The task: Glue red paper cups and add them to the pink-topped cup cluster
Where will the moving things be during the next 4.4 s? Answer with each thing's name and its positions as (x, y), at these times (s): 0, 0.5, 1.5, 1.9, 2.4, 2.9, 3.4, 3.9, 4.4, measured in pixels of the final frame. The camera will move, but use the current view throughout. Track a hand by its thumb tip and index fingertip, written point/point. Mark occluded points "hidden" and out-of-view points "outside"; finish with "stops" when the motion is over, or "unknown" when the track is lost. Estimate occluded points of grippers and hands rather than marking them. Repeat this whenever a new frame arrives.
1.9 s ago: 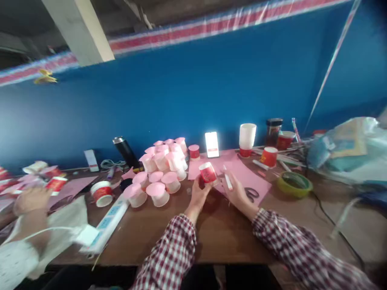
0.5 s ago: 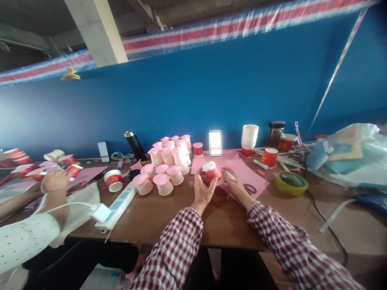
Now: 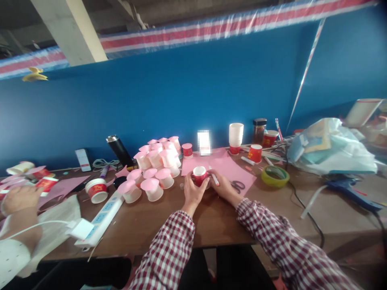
thin white glue tube: (215, 179) (216, 175) (213, 175) (214, 175) (213, 175) (214, 169) (213, 172) (211, 173) (217, 168)
right hand: (210, 178)/(206, 172) (215, 178)/(210, 167) (215, 178)/(207, 167) (215, 179)/(207, 167) (214, 177)/(207, 167) (213, 176)/(207, 167) (213, 177)/(210, 165) (212, 178)/(211, 171) (214, 172)/(211, 169)

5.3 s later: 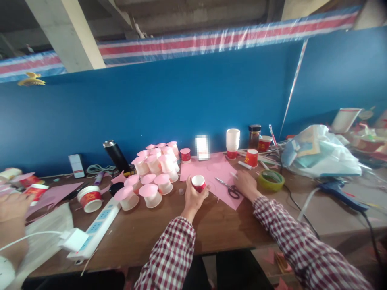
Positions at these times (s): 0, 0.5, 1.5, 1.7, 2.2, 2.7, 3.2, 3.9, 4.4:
thin white glue tube: (234, 176) (243, 169) hidden hidden (222, 176) (201, 201) (212, 219) (210, 227) (211, 241)
small orange glue cap: hidden hidden hidden hidden hidden (224, 205) (226, 208) (225, 216) (225, 233)
left hand: (208, 185)/(193, 175) (206, 184)/(193, 175) (199, 181)/(191, 175) (198, 181)/(189, 174) (214, 194)/(214, 192) (208, 204)/(208, 199) (213, 224)/(212, 219) (216, 229)/(217, 225) (220, 238)/(223, 236)
right hand: (236, 176)/(237, 177) (243, 170)/(242, 170) (239, 170)/(241, 167) (233, 174)/(237, 175) (226, 182)/(227, 185) (222, 207)/(220, 206) (226, 209)/(224, 204) (224, 219)/(222, 217) (226, 233)/(222, 232)

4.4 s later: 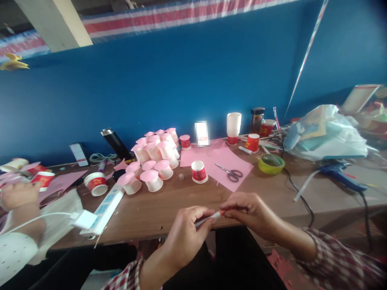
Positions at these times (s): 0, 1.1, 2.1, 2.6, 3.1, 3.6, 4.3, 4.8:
thin white glue tube: (209, 219) (233, 154) stops
small orange glue cap: (222, 212) (241, 162) stops
left hand: (217, 217)/(220, 214) (200, 185)/(194, 174) (205, 170)/(191, 158) (209, 172)/(194, 157) (211, 174)/(196, 157) (204, 169)/(189, 156) (204, 172)/(191, 160) (204, 174)/(191, 162)
right hand: (223, 212)/(219, 212) (244, 163)/(243, 164) (222, 156)/(218, 155) (214, 152)/(210, 153) (220, 147)/(217, 144) (224, 149)/(220, 146) (217, 161)/(217, 149) (244, 151)/(242, 150)

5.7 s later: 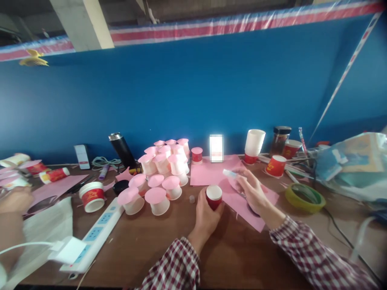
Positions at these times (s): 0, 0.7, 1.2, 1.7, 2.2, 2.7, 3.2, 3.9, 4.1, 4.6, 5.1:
blue and white glue tube: (231, 175) (232, 185) (235, 190) (234, 196) (235, 196) (237, 192) (237, 188) (234, 197) (234, 197) (240, 194) (235, 190)
right hand: (236, 175)/(234, 173) (240, 178)/(234, 185) (232, 188)/(232, 189) (230, 197)/(230, 194) (230, 197)/(230, 194) (236, 191)/(235, 191) (234, 190)/(232, 187) (230, 199)/(228, 193) (229, 200)/(227, 194) (235, 194)/(234, 193) (232, 189)/(233, 192)

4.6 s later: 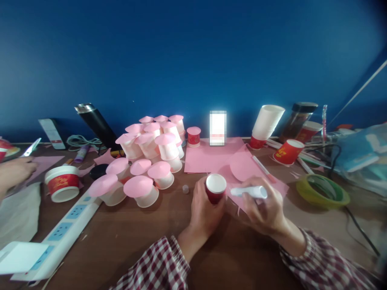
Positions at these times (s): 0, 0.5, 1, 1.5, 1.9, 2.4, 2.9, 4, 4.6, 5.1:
red paper cup: (215, 188) (215, 188) (215, 188) (215, 187) (215, 188) (215, 188) (215, 187) (218, 192) (216, 198) (213, 200)
blue and white glue tube: (249, 192) (242, 184) (244, 181) (240, 190) (241, 186) (242, 189) (238, 188) (266, 162) hidden hidden
right hand: (242, 190)/(241, 189) (237, 182)/(238, 185) (241, 180)/(239, 182) (235, 188)/(238, 190) (237, 186)/(237, 184) (236, 188)/(237, 188) (234, 185)/(236, 189) (270, 165)/(270, 163) (186, 185)/(184, 184) (187, 178)/(189, 181)

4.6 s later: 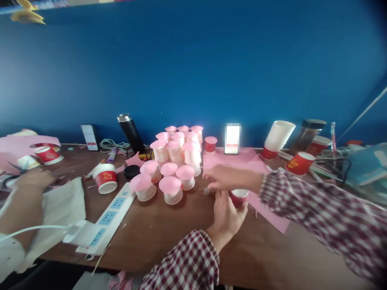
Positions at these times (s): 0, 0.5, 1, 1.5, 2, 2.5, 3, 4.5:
red paper cup: (239, 197) (237, 199) (240, 193) (242, 193) (258, 202) stops
pink paper cone lid: hidden hidden (261, 170) (270, 173) (257, 179) (252, 191) (247, 191) (249, 190)
small translucent cap: (206, 191) (210, 187) (213, 184) (213, 184) hidden hidden hidden hidden
left hand: (243, 201)/(233, 187) (243, 201)/(235, 188) (241, 199)/(232, 184) (244, 201)/(230, 181) (229, 176)/(219, 173) (244, 179)/(230, 175) (244, 183)/(228, 176) (236, 187)/(233, 182)
right hand: (211, 186)/(209, 185) (209, 180)/(211, 183) (253, 176)/(257, 172) (275, 175)/(276, 177) (261, 179)/(262, 179) (252, 186)/(252, 184) (250, 186)/(250, 185) (244, 189)/(247, 184)

